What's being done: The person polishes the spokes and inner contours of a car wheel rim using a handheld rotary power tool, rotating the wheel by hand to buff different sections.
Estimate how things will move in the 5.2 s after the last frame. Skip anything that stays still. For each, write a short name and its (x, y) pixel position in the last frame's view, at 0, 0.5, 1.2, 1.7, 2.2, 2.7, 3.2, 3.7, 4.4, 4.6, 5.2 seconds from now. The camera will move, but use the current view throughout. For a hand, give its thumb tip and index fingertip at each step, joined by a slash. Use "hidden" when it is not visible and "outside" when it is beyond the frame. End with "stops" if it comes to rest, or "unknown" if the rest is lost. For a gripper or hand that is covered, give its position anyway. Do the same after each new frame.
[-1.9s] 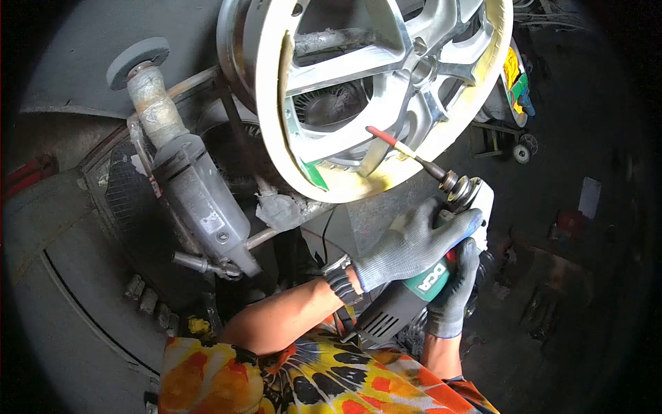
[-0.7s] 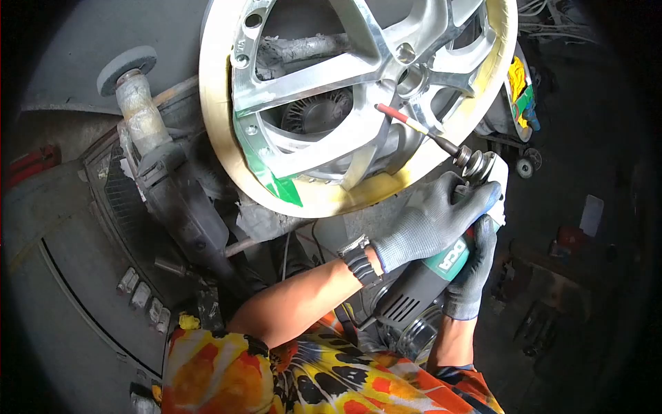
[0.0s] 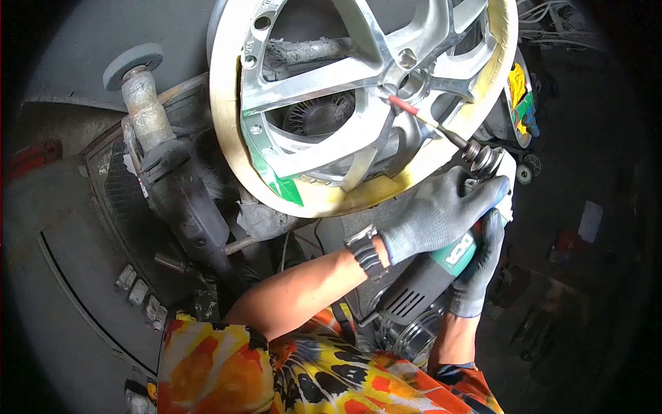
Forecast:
green DCA angle grinder with red polishing tip: (457, 244) (440, 263) (453, 242) (460, 243) (454, 254) (456, 253) (456, 249) (459, 245) (458, 254) (468, 241) (467, 235)
left hand: (490, 202)/(502, 183) (462, 231)/(478, 208) (486, 187)/(471, 191) (492, 192)/(486, 184) (485, 211)/(487, 189) (486, 216)/(491, 196) (491, 200)/(484, 187) (488, 197)/(495, 180) (481, 210)/(491, 188) (491, 201)/(506, 176) (499, 183)/(493, 166)
right hand: (492, 212)/(478, 192) (471, 236)/(460, 213) (482, 212)/(473, 191) (493, 216)/(481, 196) (488, 226)/(480, 203) (490, 227)/(480, 205) (492, 222)/(483, 200) (493, 218)/(483, 197) (492, 222)/(483, 202) (501, 213)/(488, 191) (503, 207)/(491, 186)

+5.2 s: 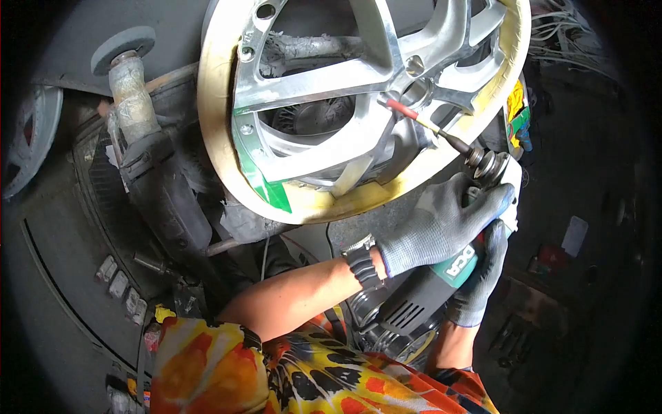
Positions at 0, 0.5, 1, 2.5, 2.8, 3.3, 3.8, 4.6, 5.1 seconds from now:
green DCA angle grinder with red polishing tip: (459, 253) (461, 256) (464, 254) (442, 270) (428, 304) (376, 394) (387, 410) (411, 299) (420, 297)
left hand: (497, 205)/(492, 185) (492, 217)/(505, 195) (486, 218)/(505, 191) (490, 241)/(465, 212) (465, 303)/(454, 276) (341, 413)/(329, 380) outside/(345, 394) (306, 337)/(279, 325) (261, 326)/(249, 322)
right hand: (497, 226)/(486, 203) (494, 227)/(486, 204) (495, 227)/(483, 200) (470, 239)/(462, 214) (460, 281)/(458, 254) (414, 400)/(401, 369) outside/(383, 397) (395, 329)/(396, 299) (409, 332)/(399, 302)

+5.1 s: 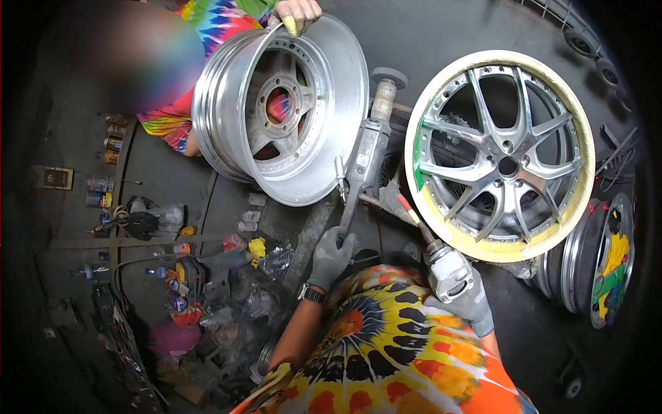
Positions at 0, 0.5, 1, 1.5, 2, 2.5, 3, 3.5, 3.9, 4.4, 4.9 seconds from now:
green DCA angle grinder with red polishing tip: (450, 275) (463, 279) (443, 274) (406, 247) (391, 231) (395, 230) (377, 244) (369, 264) (375, 259) (375, 259) (405, 258)
left hand: (351, 233)/(346, 231) (374, 260)/(366, 254) (352, 272)/(346, 268) (325, 266)/(323, 264) (291, 232)/(288, 230) (306, 243)/(304, 241) (204, 180)/(206, 176) (223, 165)/(225, 155) (247, 120)/(232, 85) (253, 143)/(241, 105) (229, 127)/(239, 102)
right hand: (423, 307)/(436, 264) (432, 309)/(451, 262) (419, 300)/(440, 254) (384, 265)/(410, 236) (364, 242)/(389, 228) (372, 241)/(390, 230) (353, 251)/(377, 240) (352, 260)/(376, 250) (356, 263)/(380, 249) (358, 269)/(383, 249) (390, 275)/(409, 247)

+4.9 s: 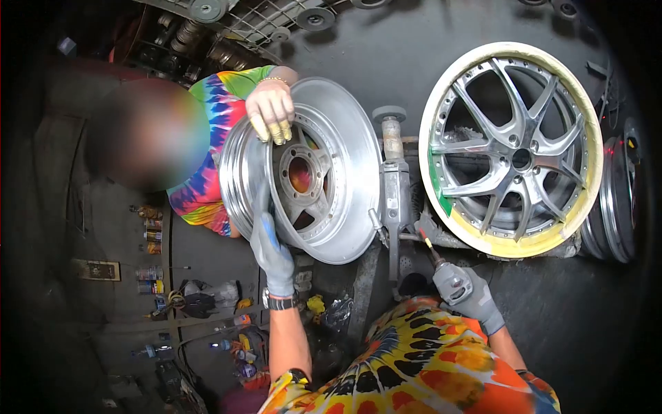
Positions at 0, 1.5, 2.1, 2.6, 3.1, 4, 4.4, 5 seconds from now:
green DCA angle grinder with red polishing tip: (452, 283) (468, 284) (469, 285) (466, 291) (432, 299) (403, 340) (391, 336) (390, 334)
left hand: (262, 216)/(264, 191) (289, 225)/(263, 208) (281, 195)/(256, 175) (368, 292)/(357, 278) (352, 311)/(355, 313) (355, 306)/(359, 307) (335, 305)/(342, 307) (328, 307)/(336, 315)
right hand: (442, 302)/(453, 271) (458, 302)/(464, 270) (457, 305)/(464, 271) (448, 313)/(464, 275) (411, 313)/(431, 287) (389, 330)/(409, 314) (380, 336)/(393, 324) (377, 334)/(395, 324)

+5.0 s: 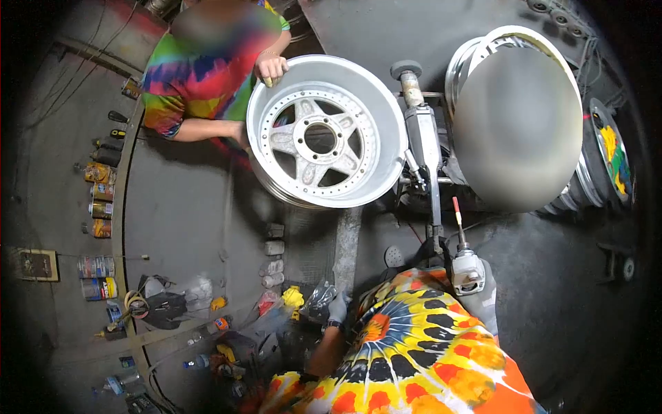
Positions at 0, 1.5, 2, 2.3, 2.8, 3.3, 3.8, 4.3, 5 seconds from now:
green DCA angle grinder with red polishing tip: (468, 272) (490, 201) (493, 195) (493, 192) (501, 200) (496, 224) (540, 252) (564, 268) (578, 195)
left hand: (341, 285)/(349, 294) (400, 304)/(399, 304) (406, 293)/(402, 296) (398, 289)/(395, 292) (388, 279)/(387, 282) (374, 283)/(373, 285) (419, 232)/(415, 219) (523, 294)/(534, 257) (557, 226)/(550, 198)
right hand: (453, 279)/(471, 259) (485, 219)/(488, 189) (492, 202)/(487, 180) (494, 199)/(489, 177) (493, 210)/(498, 187) (482, 233)/(492, 210) (504, 265)/(531, 237) (543, 283)/(587, 246) (598, 191)/(583, 167)

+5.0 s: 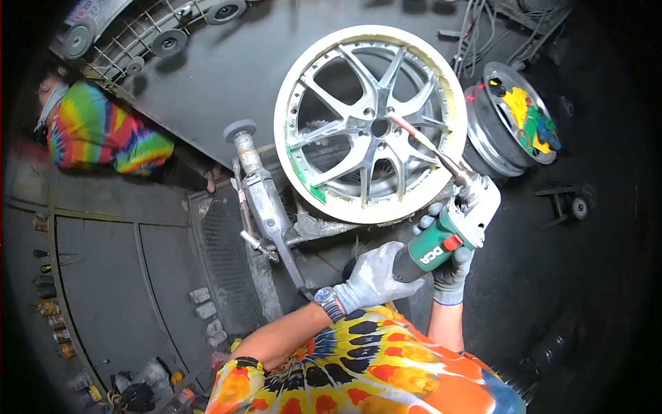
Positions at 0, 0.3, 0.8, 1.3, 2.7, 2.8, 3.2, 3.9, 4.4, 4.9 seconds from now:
green DCA angle grinder with red polishing tip: (440, 242) (426, 224) (385, 253) (415, 213) (418, 205) (421, 203) (417, 210) (426, 203) (422, 208) (423, 198)
left hand: (418, 278)/(404, 246) (397, 247)/(395, 236) (386, 221)/(398, 199) (412, 167)/(422, 160) (418, 162)/(425, 163) (415, 154)/(424, 155) (415, 166)/(420, 166) (430, 166)/(437, 158) (421, 161)/(428, 160) (427, 161)/(436, 155)
right hand: (461, 249)/(446, 202) (441, 213)/(426, 192) (411, 234)/(422, 222) (464, 190)/(448, 177) (454, 172)/(435, 165) (461, 173)/(443, 165) (458, 182)/(439, 173) (457, 168)/(440, 159) (463, 175)/(440, 165) (455, 164)/(436, 156)

